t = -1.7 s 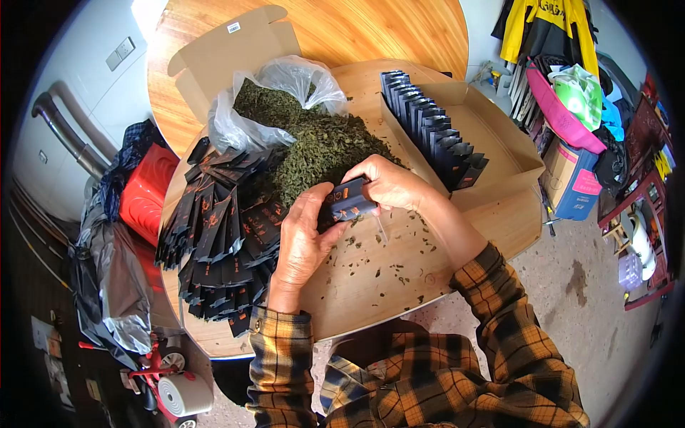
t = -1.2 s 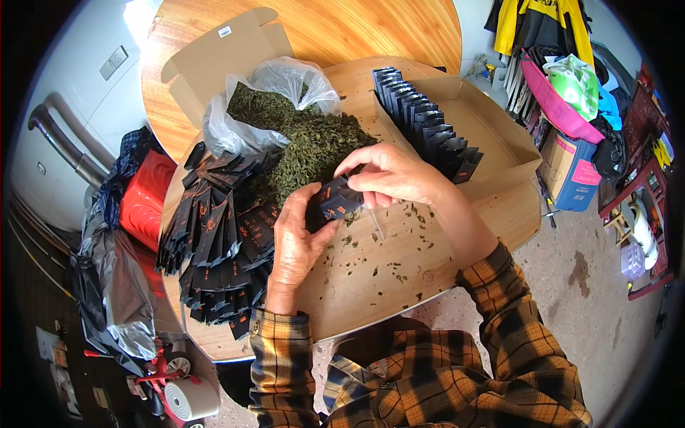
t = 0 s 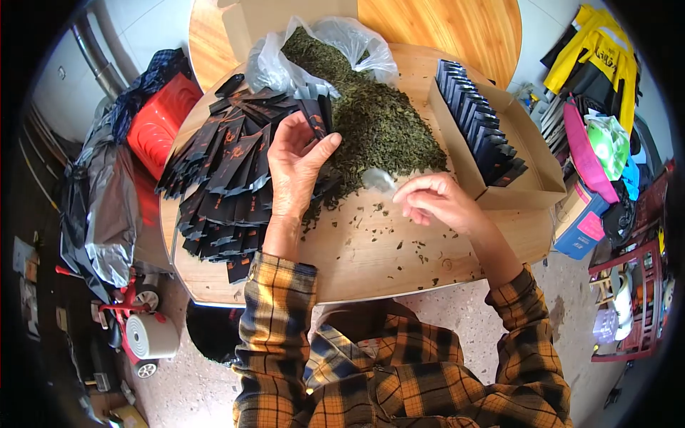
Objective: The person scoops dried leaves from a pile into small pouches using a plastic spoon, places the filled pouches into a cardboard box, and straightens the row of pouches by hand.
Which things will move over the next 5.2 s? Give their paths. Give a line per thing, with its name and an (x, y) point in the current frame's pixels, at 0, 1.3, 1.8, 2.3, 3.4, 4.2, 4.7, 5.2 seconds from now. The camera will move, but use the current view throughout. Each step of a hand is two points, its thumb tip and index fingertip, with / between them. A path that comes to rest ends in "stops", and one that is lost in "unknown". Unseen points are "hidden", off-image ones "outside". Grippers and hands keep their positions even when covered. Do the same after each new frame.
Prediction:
black pouch with orange print: (317, 120) (351, 127) (381, 155) (382, 155) (365, 137) (364, 136) (329, 119) (368, 139)
clear plastic spoon: (385, 185) (415, 140) (431, 129) (415, 126) (425, 120) (420, 123) (384, 170) (429, 117)
left hand: (339, 138)/(314, 117) (365, 154)/(345, 125) (387, 182)/(375, 148) (387, 185)/(378, 154) (373, 162)/(357, 136) (374, 163)/(360, 139) (350, 142)/(333, 126) (377, 165)/(362, 138)
right hand: (409, 198)/(397, 199) (439, 134)/(425, 139) (462, 121)/(443, 127) (435, 135)/(428, 129) (457, 120)/(439, 122) (440, 132)/(434, 129) (394, 163)/(390, 172) (461, 117)/(446, 118)

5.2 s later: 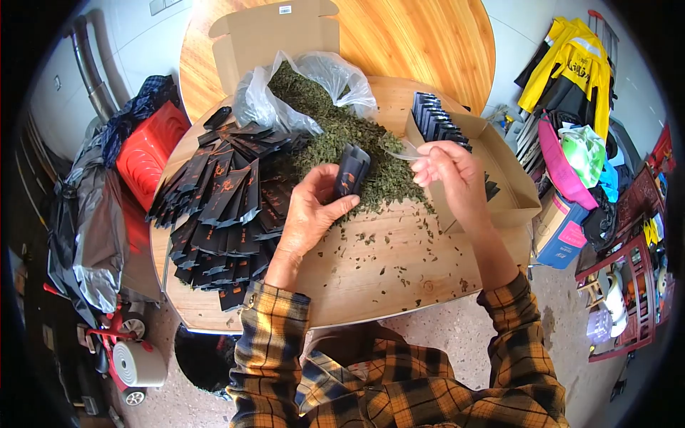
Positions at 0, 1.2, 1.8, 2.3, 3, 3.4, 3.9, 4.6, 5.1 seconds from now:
black pouch with orange print: (350, 174) (319, 158) (347, 173) (357, 187) (316, 157) (327, 162) (357, 182) (355, 182) (339, 180)
clear plastic spoon: (405, 152) (387, 210) (402, 150) (381, 165) (416, 212) (414, 190) (411, 159) (396, 153) (384, 219)
left hand: (358, 198)/(344, 173) (336, 179)/(324, 164) (355, 198)/(342, 174) (362, 211)/(351, 186) (334, 180)/(322, 162) (342, 184)/(327, 166) (362, 208)/(353, 182) (361, 207)/(352, 183) (340, 185)/(348, 172)
right hand: (433, 150)/(420, 152) (389, 201)/(395, 217) (428, 154)/(415, 153) (402, 178)/(396, 169) (417, 219)/(432, 226) (407, 192)/(413, 198) (434, 167)/(424, 166) (410, 177)/(404, 165) (386, 249)/(390, 233)

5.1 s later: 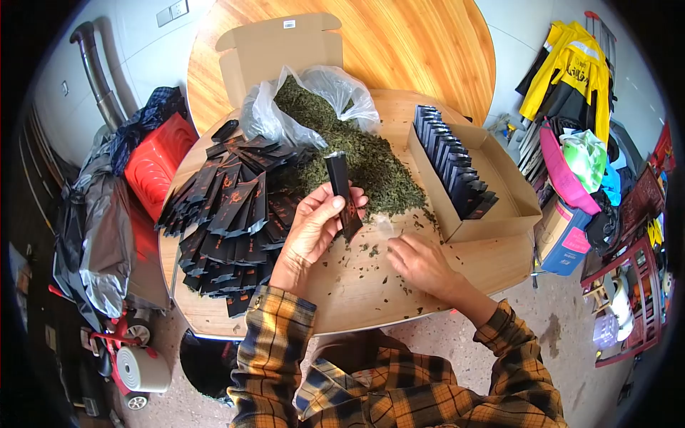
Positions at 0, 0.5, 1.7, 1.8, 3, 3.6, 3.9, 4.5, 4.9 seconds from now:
black pouch with orange print: (342, 193) (362, 212) (367, 216) (366, 219) (520, 199) (509, 199) (503, 200) (479, 207) (478, 206)
clear plastic spoon: (386, 230) (389, 250) stops
left hand: (343, 198)/(351, 185) (380, 228)/(384, 206) (382, 237)/(384, 232) (381, 238)/(383, 228) (479, 203)/(484, 197) (477, 199)/(483, 194) (477, 197)/(484, 191) (473, 193)/(480, 189) (473, 190)/(482, 185)
right hand: (388, 258)/(392, 243) (407, 223)/(407, 197) (387, 223)/(384, 201) (389, 222)/(386, 207) (546, 198)/(544, 194) (535, 193)/(533, 190) (529, 190)/(526, 190) (496, 205)/(493, 204) (491, 206)/(489, 202)

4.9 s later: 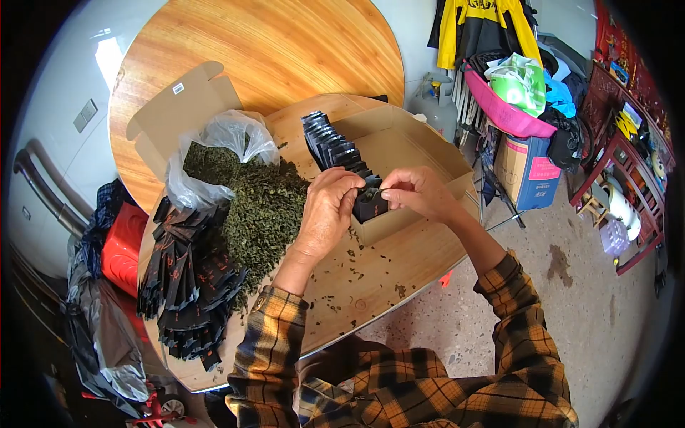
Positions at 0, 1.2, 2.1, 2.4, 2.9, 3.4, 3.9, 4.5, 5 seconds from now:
clear plastic spoon: (310, 275) (310, 275) (310, 275) (310, 275) (310, 275) (310, 275) (304, 263) (282, 258) (289, 267)
black pouch with orange print: hidden (207, 275) (253, 247) (272, 253) (273, 252) (263, 250) (200, 236) stops
left hand: (353, 192)/(360, 183) (292, 281)/(291, 282) (262, 271)/(231, 237) (276, 275)/(250, 241) (276, 278)/(255, 242) (270, 274)/(250, 241) (221, 250)/(209, 235) stops
right hand: (386, 197)/(383, 193) (223, 282)/(206, 265) (262, 224)/(262, 231) (273, 250)/(269, 251) (280, 246)/(272, 249) (273, 230)/(269, 225) (315, 295)/(309, 290) (280, 247)/(276, 248) (293, 255)/(292, 257)

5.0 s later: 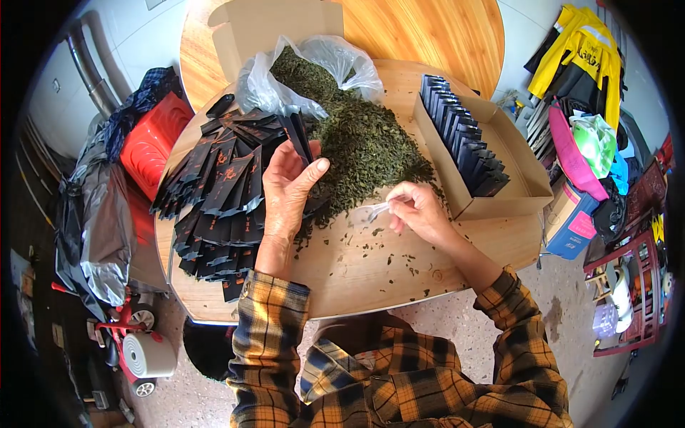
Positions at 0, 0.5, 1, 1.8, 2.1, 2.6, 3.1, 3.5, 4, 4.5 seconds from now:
clear plastic spoon: (371, 212) (371, 233) (370, 193) (401, 127) (389, 133) (399, 158) (386, 184) (412, 134) (387, 142) (395, 198)
black pouch with orange print: (298, 139) (298, 140) (305, 142) (348, 162) (349, 163) (339, 152) (327, 147) (341, 154) (354, 167) (320, 144)
left hand: (327, 162)/(309, 139) (328, 163)/(309, 141) (332, 166)/(313, 142) (360, 193)/(342, 158) (360, 196)/(342, 161) (356, 187)/(340, 156) (348, 177)/(328, 149) (356, 187)/(337, 155) (362, 199)/(345, 163) (344, 173)/(328, 150)
right hand: (391, 200)/(389, 202) (385, 218)/(379, 224) (382, 178)/(380, 186) (434, 120)/(421, 120) (412, 135)/(406, 129) (417, 158)/(416, 155) (395, 177)/(394, 186) (439, 135)/(427, 135) (406, 154)/(403, 142) (403, 189)/(404, 195)

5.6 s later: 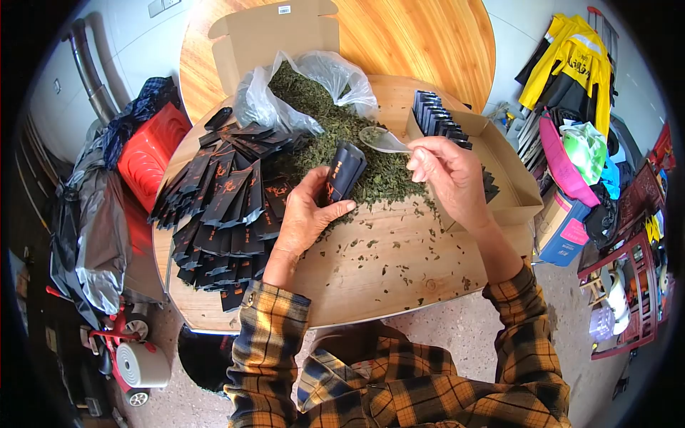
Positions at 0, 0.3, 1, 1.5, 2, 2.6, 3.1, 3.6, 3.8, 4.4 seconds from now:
clear plastic spoon: (390, 142) (376, 154) (383, 198) (398, 157) (386, 151) (395, 166) (397, 194) (407, 154) (395, 154) (389, 152)
black pouch with orange print: (342, 174) (347, 181) (329, 164) (337, 170) (349, 179) (349, 179) (339, 168) (347, 174) (351, 179) (352, 178)
left hand: (354, 205)/(337, 174) (355, 210)/(339, 178) (348, 194)/(332, 172) (353, 200)/(336, 173) (357, 210)/(340, 176) (357, 210)/(340, 175) (355, 203)/(342, 173) (358, 209)/(346, 178) (361, 213)/(344, 178) (361, 213)/(350, 180)
right hand: (418, 155)/(410, 149) (398, 177)/(393, 164) (392, 198)/(395, 204) (417, 165)/(412, 161) (411, 161)/(406, 152) (416, 174)/(414, 169) (404, 189)/(409, 195) (428, 163)/(425, 159) (423, 163)/(419, 156) (407, 183)/(399, 173)

